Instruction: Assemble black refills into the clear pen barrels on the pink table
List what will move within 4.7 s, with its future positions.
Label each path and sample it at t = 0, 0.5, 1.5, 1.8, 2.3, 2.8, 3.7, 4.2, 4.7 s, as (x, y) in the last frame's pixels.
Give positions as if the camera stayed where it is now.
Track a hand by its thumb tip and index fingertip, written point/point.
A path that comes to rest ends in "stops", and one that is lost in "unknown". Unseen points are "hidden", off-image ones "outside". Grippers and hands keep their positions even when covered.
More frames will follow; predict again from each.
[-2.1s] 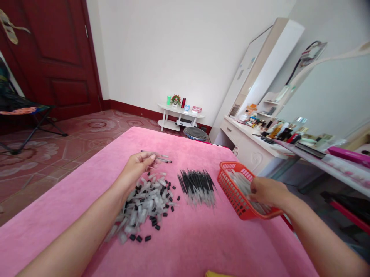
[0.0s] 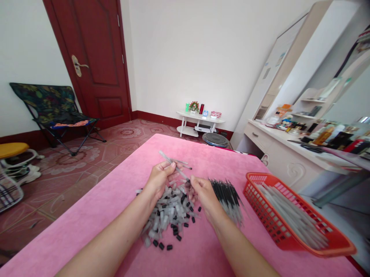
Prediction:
clear pen barrel: (173, 165) (174, 166) (173, 166) (173, 166) (167, 164) (168, 165) (191, 180) (189, 181) (169, 166)
left hand: (178, 164)/(178, 164) (179, 165)/(178, 164) (178, 164)/(178, 164) (179, 165)/(178, 165) (169, 159)/(169, 159) (167, 157)/(167, 158) (188, 182)/(196, 180) (191, 182)/(191, 186) (169, 157)/(169, 154)
right hand: (189, 178)/(187, 187) (188, 180)/(188, 184) (187, 181)/(188, 186) (186, 182)/(188, 184) (185, 189)/(187, 189) (196, 191)/(198, 198) (201, 175)/(201, 176) (196, 180)/(198, 184) (186, 188)/(185, 183)

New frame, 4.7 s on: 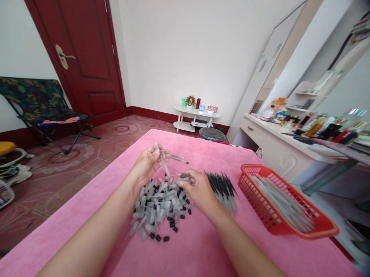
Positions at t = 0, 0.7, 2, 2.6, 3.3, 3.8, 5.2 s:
clear pen barrel: (162, 160) (184, 168) hidden hidden hidden hidden hidden
clear pen barrel: (177, 160) (177, 160) (174, 158) (172, 160) (170, 162) stops
left hand: (163, 151)/(163, 148) (188, 169)/(189, 166) (162, 152)/(164, 150) (176, 162)/(173, 160) stops
right hand: (182, 182)/(180, 177) (188, 181)/(186, 177) (187, 163)/(186, 162) (187, 171)/(187, 173) (184, 176)/(184, 182) (184, 176)/(185, 179) (184, 177)/(182, 183)

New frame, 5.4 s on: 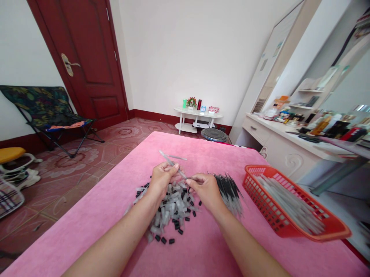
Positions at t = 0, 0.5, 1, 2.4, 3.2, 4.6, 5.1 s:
clear pen barrel: (174, 165) (169, 164) (169, 163) (187, 177) (177, 167) (276, 192) hidden
left hand: (181, 165)/(178, 166) (174, 159)/(171, 164) (173, 158)/(171, 162) (185, 178)/(189, 179) (178, 161)/(176, 160) (184, 163)/(182, 162) (165, 152)/(163, 150)
right hand: (187, 180)/(186, 184) (188, 183)/(188, 182) (188, 183)/(193, 194) (197, 177)/(200, 181) (189, 180)/(187, 173) (281, 198)/(272, 182) (233, 178)/(225, 171)

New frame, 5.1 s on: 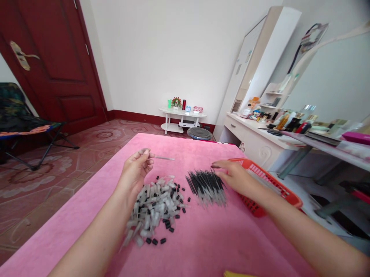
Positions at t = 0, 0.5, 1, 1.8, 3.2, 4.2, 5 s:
clear pen barrel: (161, 158) (159, 157) (165, 157) (143, 151) (179, 172) (177, 171) (176, 175)
left hand: (151, 153)/(149, 152) (142, 152)/(139, 151) (166, 162)/(166, 160) (153, 155)/(152, 155) (170, 175)/(172, 173) (164, 175)/(170, 173) (164, 179)/(169, 180)
right hand: (217, 172)/(210, 167) (173, 163)/(168, 162) (178, 167)/(177, 165) (174, 188)/(174, 187) (190, 171)/(191, 173) (189, 173)/(189, 174) (189, 176)/(188, 176)

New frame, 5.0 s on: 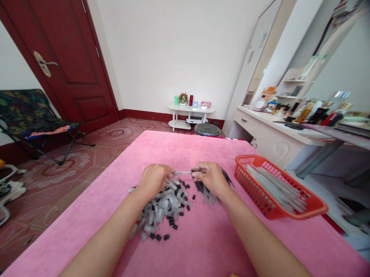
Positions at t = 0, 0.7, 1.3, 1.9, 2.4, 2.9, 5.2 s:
clear pen barrel: (179, 172) (167, 170) (133, 148) (135, 163) (152, 172) (166, 187) hidden
black pen refill: hidden hidden (163, 174) (222, 172) (223, 190) hidden hidden
left hand: (168, 176)/(173, 177) (163, 169)/(165, 168) (120, 133)/(119, 135) (120, 161)/(121, 167) (136, 167)/(138, 172) (166, 183)/(166, 180) unknown
right hand: (193, 174)/(192, 173) (186, 178)/(187, 178) (175, 191)/(177, 194) (224, 185)/(221, 185) (221, 188)/(221, 184) (195, 208)/(194, 214) (202, 210)/(200, 204)

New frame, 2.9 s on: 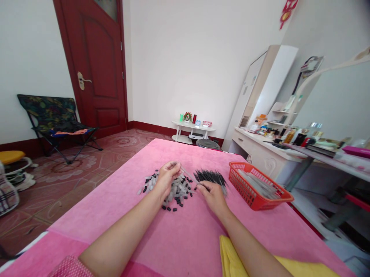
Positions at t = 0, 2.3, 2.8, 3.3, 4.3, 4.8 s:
right hand: (198, 185)/(197, 192) (203, 192)/(201, 188) (213, 182)/(213, 172) (199, 184)/(204, 173) (181, 195)/(180, 177) (179, 196)/(181, 177)

